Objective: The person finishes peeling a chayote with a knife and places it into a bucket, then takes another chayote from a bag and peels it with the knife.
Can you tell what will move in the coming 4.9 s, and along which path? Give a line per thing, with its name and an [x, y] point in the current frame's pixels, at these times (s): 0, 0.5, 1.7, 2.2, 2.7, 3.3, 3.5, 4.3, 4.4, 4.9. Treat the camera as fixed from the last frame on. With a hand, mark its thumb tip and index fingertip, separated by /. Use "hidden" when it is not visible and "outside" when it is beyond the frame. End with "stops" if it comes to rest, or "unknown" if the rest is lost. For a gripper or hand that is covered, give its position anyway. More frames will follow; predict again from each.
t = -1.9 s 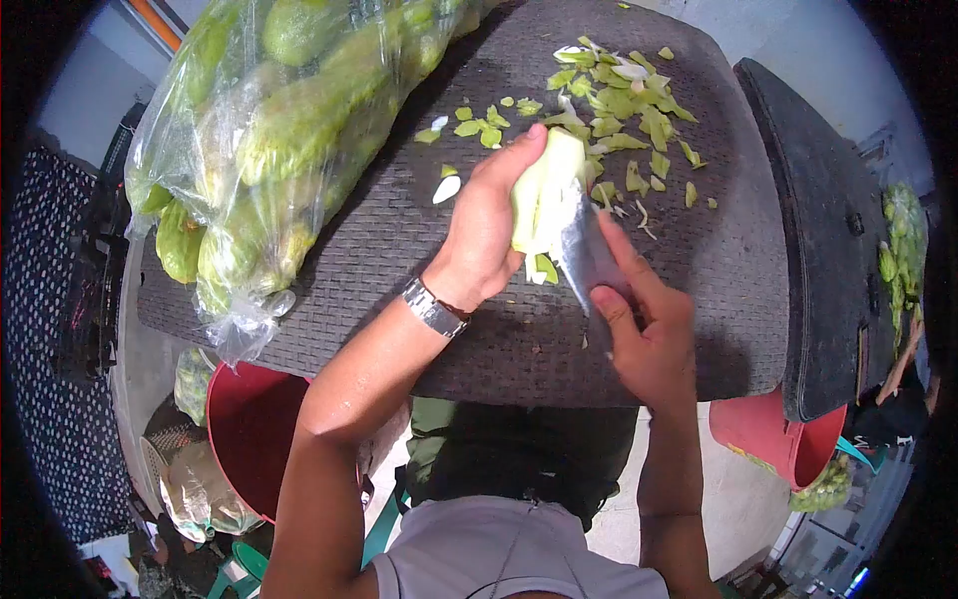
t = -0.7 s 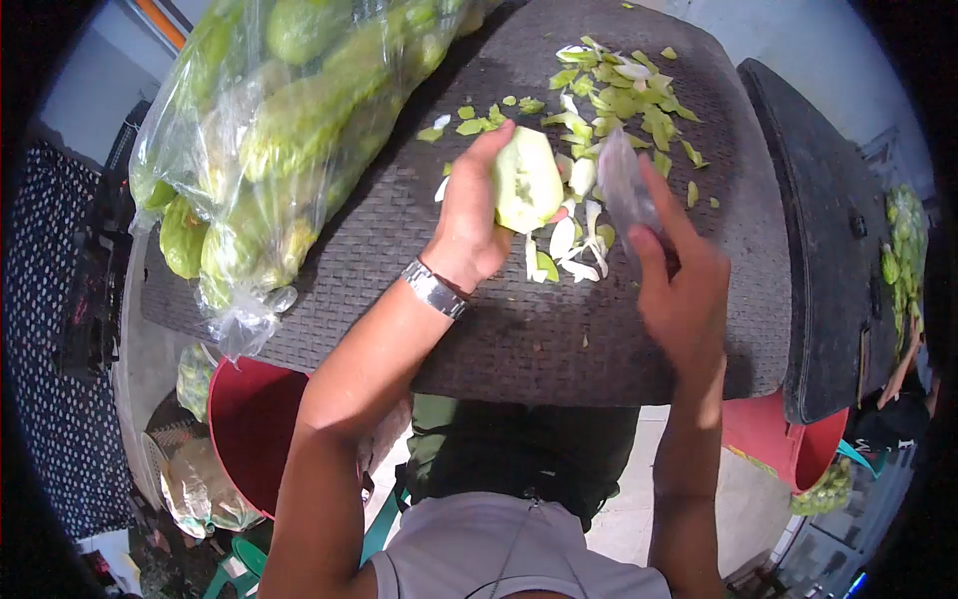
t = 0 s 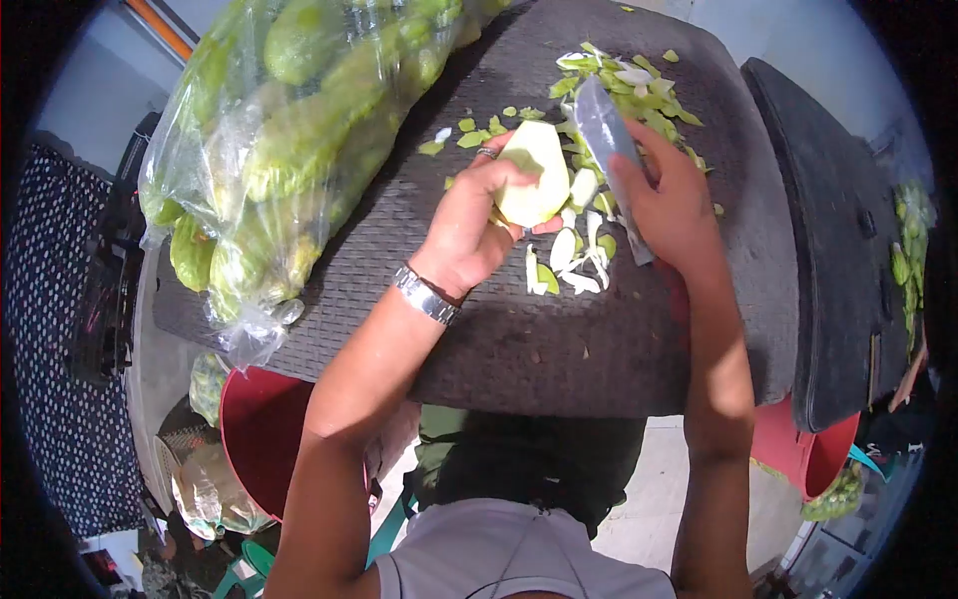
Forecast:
peeled chayote half: [533, 174] [533, 175] [506, 191] [513, 190] [464, 166] [474, 173] [478, 173] [500, 186] stops
large knife with red handle: [623, 187] [610, 232] [557, 251] [580, 278] [555, 313] [544, 311] [535, 314] [538, 309] [555, 310] [648, 273]
left hand: [524, 171]/[531, 140] [502, 142]/[544, 143] [517, 169]/[530, 169] [499, 135]/[533, 151] [401, 113]/[473, 123] [416, 121]/[484, 135] [422, 121]/[488, 133] [442, 132]/[507, 150] [448, 128]/[504, 144] [495, 138]/[518, 150]
right hand: [618, 158]/[627, 115] [598, 187]/[596, 179] [566, 272]/[567, 200] [577, 350]/[577, 288] [572, 400]/[571, 341] [556, 399]/[559, 336] [554, 412]/[556, 347] [551, 386]/[558, 321] [571, 388]/[564, 337] [642, 344]/[662, 283]

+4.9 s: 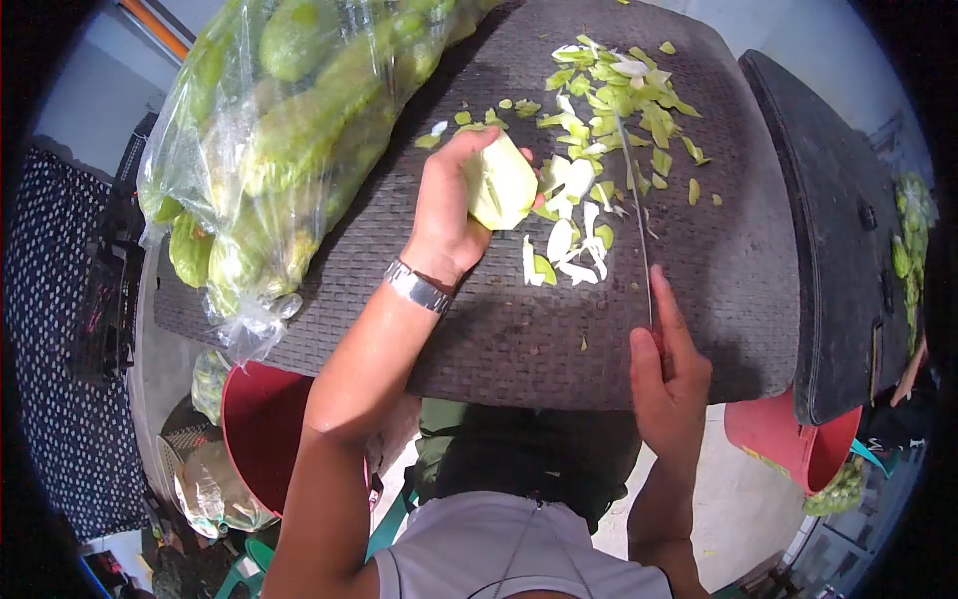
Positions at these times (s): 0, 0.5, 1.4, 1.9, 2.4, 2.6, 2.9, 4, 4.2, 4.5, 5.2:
peeled chayote half: [498, 180] [521, 201] [549, 196] [560, 164] [549, 165] [545, 173] [547, 181] [558, 217] [557, 195] [549, 181] [551, 199]
large knife with red handle: [645, 262] [679, 276] [612, 165] [632, 137] [669, 139] [639, 129] [628, 121] [555, 177] [648, 172] [637, 162] [545, 187]
left hand: [489, 130]/[513, 141] [523, 169]/[550, 170] [543, 190]/[542, 156] [561, 156]/[551, 122] [534, 145]/[549, 124] [525, 151]/[553, 143] [533, 155]/[560, 150] [557, 188]/[569, 179] [557, 173]/[565, 164] [531, 175]/[535, 162] [530, 178]/[558, 184]
right hand: [640, 334]/[659, 273] [683, 326]/[701, 276] [537, 236]/[615, 190] [548, 226]/[634, 176] [606, 207]/[664, 175] [611, 219]/[651, 178] [601, 206]/[655, 152] [575, 244]/[610, 166] [650, 196]/[627, 185] [663, 202]/[651, 178] [557, 257]/[605, 169]

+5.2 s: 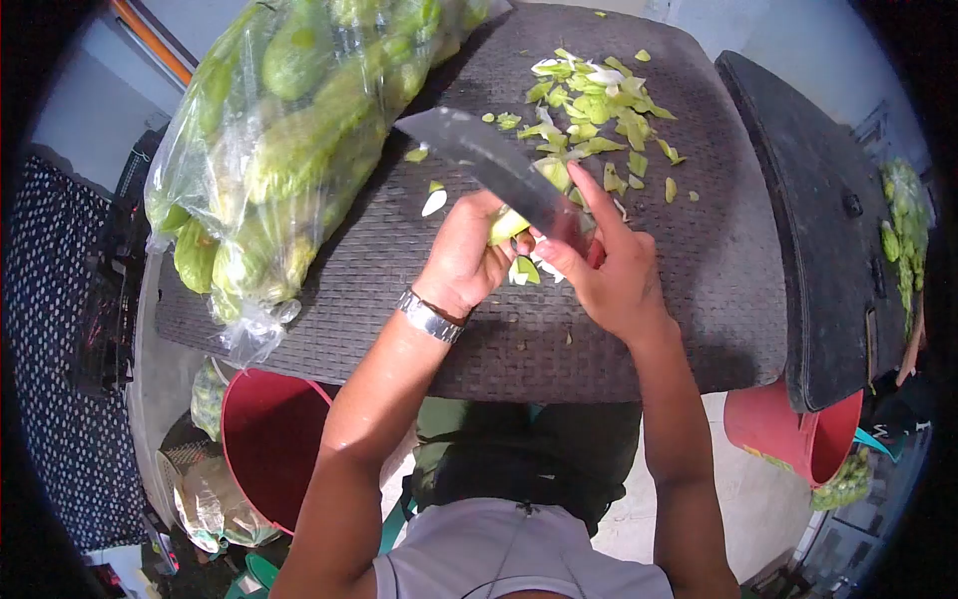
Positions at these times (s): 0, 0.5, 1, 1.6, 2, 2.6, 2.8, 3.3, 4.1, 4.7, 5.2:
peeled chayote half: [528, 201] [536, 199] [527, 210] [520, 200] [518, 197] [543, 215] [551, 229] [544, 295] [305, 413] hidden hidden
large knife with red handle: [521, 189] [506, 208] [509, 197] [622, 168] [580, 171] [577, 168] [631, 140] [549, 174] [652, 256] [615, 258] [612, 252]
left hand: [509, 182]/[535, 187] [503, 183]/[527, 186] [507, 190]/[526, 194] [522, 177]/[538, 180] [517, 180]/[532, 170] [511, 159]/[546, 169] [534, 170]/[552, 179] [564, 339]/[610, 225] [319, 432]/[320, 393] [282, 413]/[284, 423] [198, 255]/[174, 245]
right hand: [534, 251]/[577, 170] [532, 268]/[576, 166] [545, 259]/[571, 170] [641, 171]/[598, 207] [603, 190]/[563, 232] [550, 206]/[583, 221] [595, 181]/[618, 204] [574, 252]/[604, 200] [659, 324]/[694, 275] [627, 318]/[657, 271] [626, 315]/[656, 268]

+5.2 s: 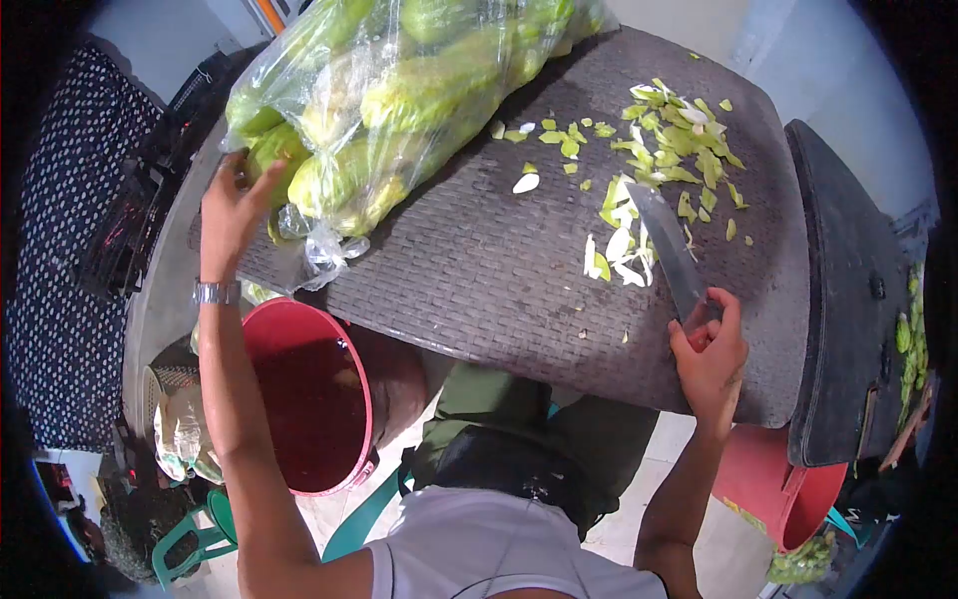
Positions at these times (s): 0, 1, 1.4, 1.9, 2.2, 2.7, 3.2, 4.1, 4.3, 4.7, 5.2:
large knife with red handle: [678, 270] [676, 261] [676, 259] [677, 260] [679, 260] [733, 154] [666, 175] [616, 194] [616, 194] [625, 167] [662, 156]
whole green ridged chayote: [275, 159] [263, 189] [244, 204] [233, 240] [213, 256] [625, 198] [617, 210] [645, 184] [645, 189] [653, 200] [604, 172]
left hand: [274, 165]/[247, 151] [245, 191]/[245, 180] [210, 239]/[225, 211] [204, 276]/[226, 229] [188, 303]/[209, 236] [633, 269]/[603, 148] [631, 265]/[618, 184] [638, 220]/[625, 159] [638, 221]/[628, 164] [625, 220]/[633, 178] [624, 203]/[599, 139]
right hand: [678, 328]/[712, 293] [677, 324]/[709, 291] [678, 324]/[711, 290] [677, 325]/[710, 291] [681, 323]/[712, 292] [675, 193]/[654, 186] [633, 215]/[644, 183] [633, 241]/[684, 167] [642, 235]/[683, 177] [655, 210]/[679, 188] [699, 181]/[684, 184]

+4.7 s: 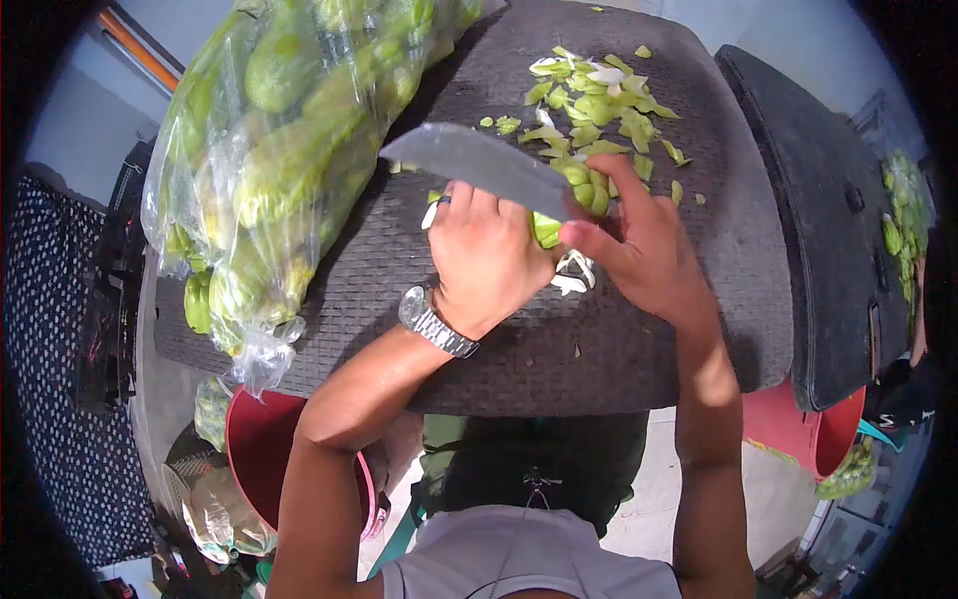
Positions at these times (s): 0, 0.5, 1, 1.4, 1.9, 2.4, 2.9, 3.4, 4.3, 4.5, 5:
large knife with red handle: [516, 180] [570, 141] [583, 151] [648, 134] [573, 193] [599, 132] [520, 222] [544, 203] [563, 151] [561, 143] [642, 147]
whole green ridged chayote: [569, 198] [498, 187] [473, 155] [539, 172] [533, 262] [514, 175] [522, 168] [525, 181] [531, 200] [529, 194] [465, 152]
left hand: [541, 230]/[535, 184] [529, 218]/[479, 156] [389, 133]/[461, 109] [411, 129]/[502, 142] [505, 292]/[531, 221] [527, 258]/[530, 172] [529, 260]/[502, 177] [532, 267]/[532, 183] [535, 279]/[524, 187] [533, 272]/[530, 185] [422, 143]/[468, 138]
right hand: [559, 224]/[592, 179] [618, 159]/[606, 163] [547, 223]/[550, 198] [601, 227]/[592, 202] [596, 307]/[576, 199] [583, 219]/[628, 196] [538, 280]/[595, 241] [565, 242]/[613, 220] [591, 194]/[624, 201] [603, 185]/[636, 208] [643, 160]/[645, 211]

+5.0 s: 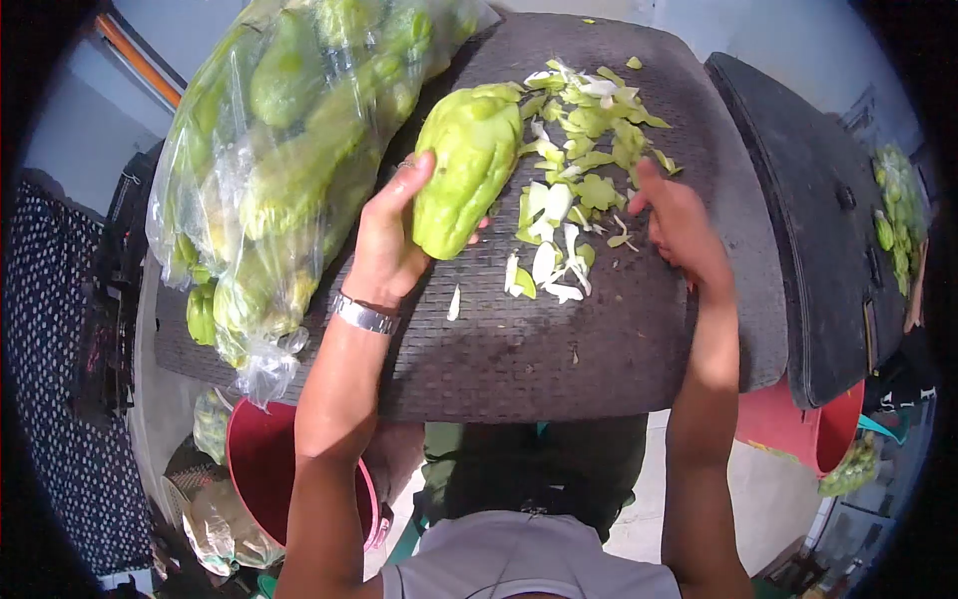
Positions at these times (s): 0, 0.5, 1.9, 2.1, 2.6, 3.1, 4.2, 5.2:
large knife with red handle: [635, 157] [618, 146] [575, 195] [577, 193] [590, 167] [625, 130] [565, 201] [626, 131]
whole green ridged chayote: [465, 166] [501, 196] [537, 216] [543, 218] [527, 205] [484, 183] [518, 184] [501, 177]
left hand: [425, 157]/[467, 152] [488, 209]/[528, 193] [543, 275]/[516, 187] [556, 283]/[526, 192] [550, 277]/[520, 177] [484, 233]/[520, 174] [530, 260]/[515, 185] [422, 190]/[521, 164]
right hand: [635, 169]/[639, 219] [635, 173]/[653, 190] [600, 231]/[621, 227] [604, 227]/[625, 223] [610, 188]/[635, 212] [639, 157]/[651, 198] [581, 237]/[625, 224] [646, 153]/[648, 187]

